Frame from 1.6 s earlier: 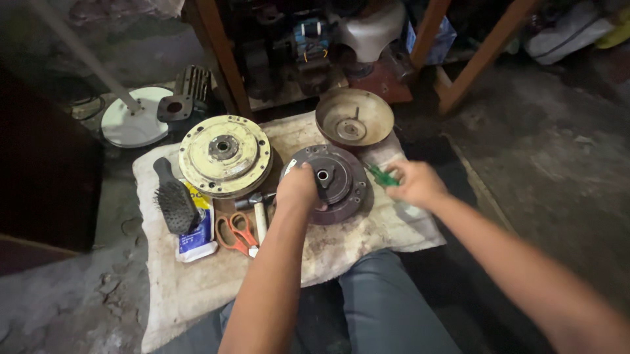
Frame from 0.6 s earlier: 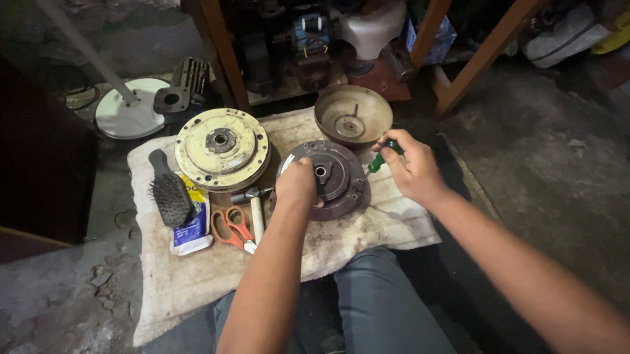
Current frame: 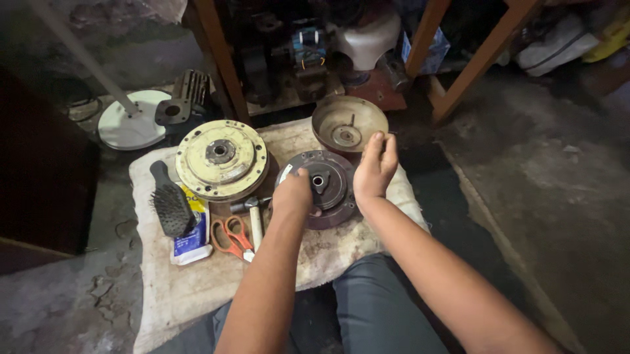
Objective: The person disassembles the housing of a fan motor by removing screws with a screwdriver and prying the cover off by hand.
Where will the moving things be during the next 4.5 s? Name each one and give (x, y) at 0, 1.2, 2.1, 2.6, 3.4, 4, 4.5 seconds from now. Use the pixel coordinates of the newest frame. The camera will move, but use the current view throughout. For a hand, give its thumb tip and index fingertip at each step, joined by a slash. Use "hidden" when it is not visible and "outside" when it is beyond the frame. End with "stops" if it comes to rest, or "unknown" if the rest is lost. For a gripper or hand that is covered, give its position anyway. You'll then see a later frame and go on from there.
green-handled screwdriver: hidden hidden (360, 174) (344, 181) (362, 182) (367, 175) (367, 157)
left hand: (311, 204)/(301, 175) (315, 217)/(297, 171) stops
right hand: (379, 134)/(370, 147) (362, 127)/(362, 147) (358, 134)/(366, 154) (333, 155)/(343, 171) (362, 181)/(373, 169) (373, 130)/(370, 142) (384, 129)/(372, 145)

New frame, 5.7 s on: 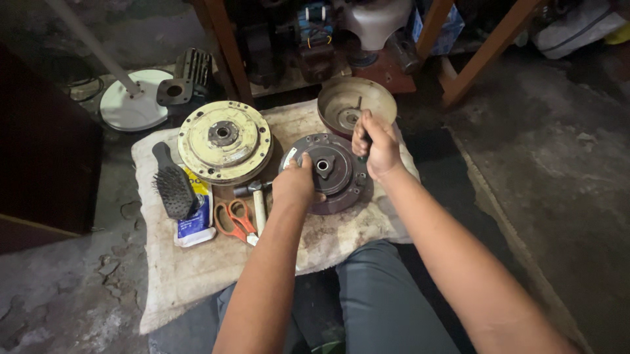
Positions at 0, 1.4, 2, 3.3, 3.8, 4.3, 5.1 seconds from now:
green-handled screwdriver: (364, 153) (366, 187) (381, 144) (381, 138) (382, 138) (374, 142) hidden
left hand: (321, 202)/(304, 151) (320, 201)/(308, 158) (331, 194)/(307, 164) (327, 195)/(307, 166) (330, 199)/(306, 166) (324, 192)/(305, 168) (308, 173)/(306, 168)
right hand: (367, 111)/(364, 132) (348, 208)/(358, 185) (357, 141)/(365, 144) (413, 90)/(401, 111) (416, 91)/(403, 112) (363, 120)/(359, 142) (391, 96)/(382, 118)

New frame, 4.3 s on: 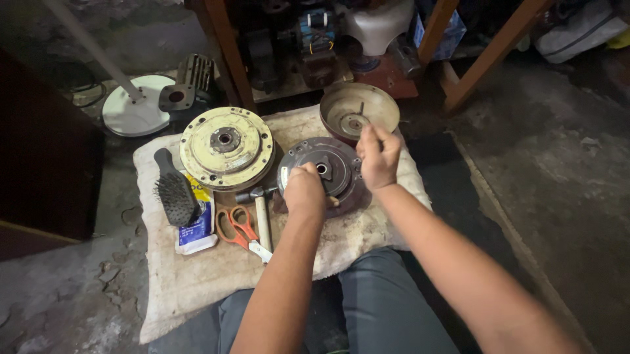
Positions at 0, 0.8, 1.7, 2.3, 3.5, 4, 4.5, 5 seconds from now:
green-handled screwdriver: (377, 148) hidden (368, 146) (366, 138) hidden (377, 136) (365, 137) (376, 132)
left hand: (327, 198)/(308, 174) (310, 179)/(309, 174) (325, 205)/(307, 175) (331, 203)/(309, 170) (326, 200)/(309, 171) (321, 188)/(309, 165) (330, 206)/(309, 172) (330, 206)/(308, 171)
right hand: (366, 127)/(362, 149) (393, 103)/(384, 124) (372, 111)/(373, 132) (357, 110)/(363, 127) (377, 94)/(369, 104) (387, 97)/(381, 108) (362, 110)/(364, 124) (382, 107)/(381, 123)

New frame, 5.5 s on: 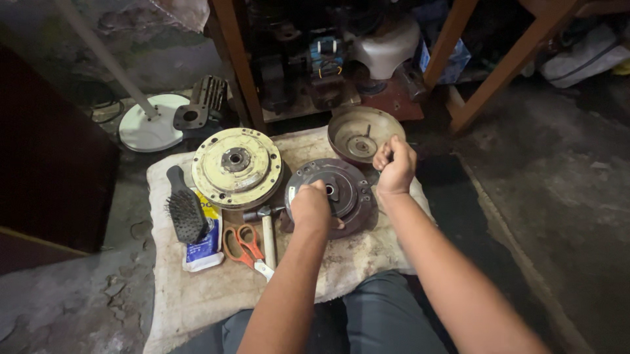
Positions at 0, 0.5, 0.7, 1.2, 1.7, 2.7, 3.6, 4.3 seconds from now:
green-handled screwdriver: (387, 160) (383, 162) (396, 149) (386, 157) stops
right hand: (397, 135)/(391, 151) (387, 137)/(382, 152) (401, 131)/(393, 132) (393, 140)/(399, 133) (393, 142)/(395, 137) (407, 143)/(406, 136) (398, 141)/(394, 132) (415, 142)/(397, 139)

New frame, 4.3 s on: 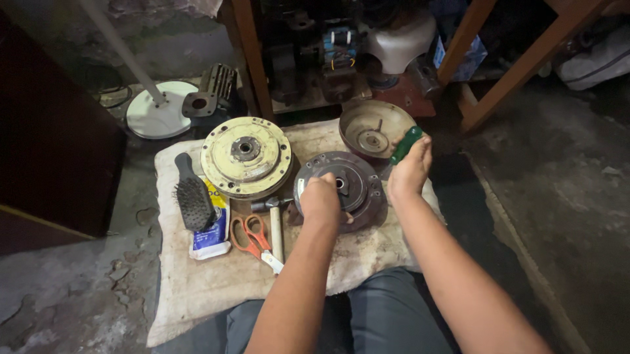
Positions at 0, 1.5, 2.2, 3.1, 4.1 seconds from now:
green-handled screwdriver: (399, 154) (405, 156) (409, 158) (399, 155) (383, 146)
right hand: (430, 137)/(411, 133) (433, 137)/(428, 126) (440, 140)/(435, 130) (424, 141)/(406, 137) (404, 121)/(379, 141)

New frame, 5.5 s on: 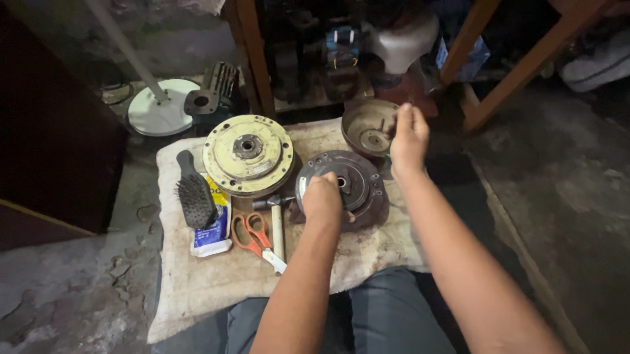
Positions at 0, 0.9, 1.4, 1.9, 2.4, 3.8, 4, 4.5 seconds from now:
green-handled screwdriver: (390, 150) (396, 166) (403, 168) (408, 173) (405, 170) (395, 167) (395, 172) (407, 168)
left hand: (344, 215)/(331, 186) (340, 208)/(332, 186) (347, 220)/(330, 187) (354, 178)/(320, 188) (356, 178)/(324, 178) (348, 221)/(352, 170) stops
right hand: (407, 106)/(394, 116) (408, 170)/(395, 167) (403, 172)/(406, 156) (409, 177)/(412, 166) (406, 173)/(405, 165) (400, 167)/(388, 165) (398, 181)/(415, 171) (407, 176)/(414, 167)

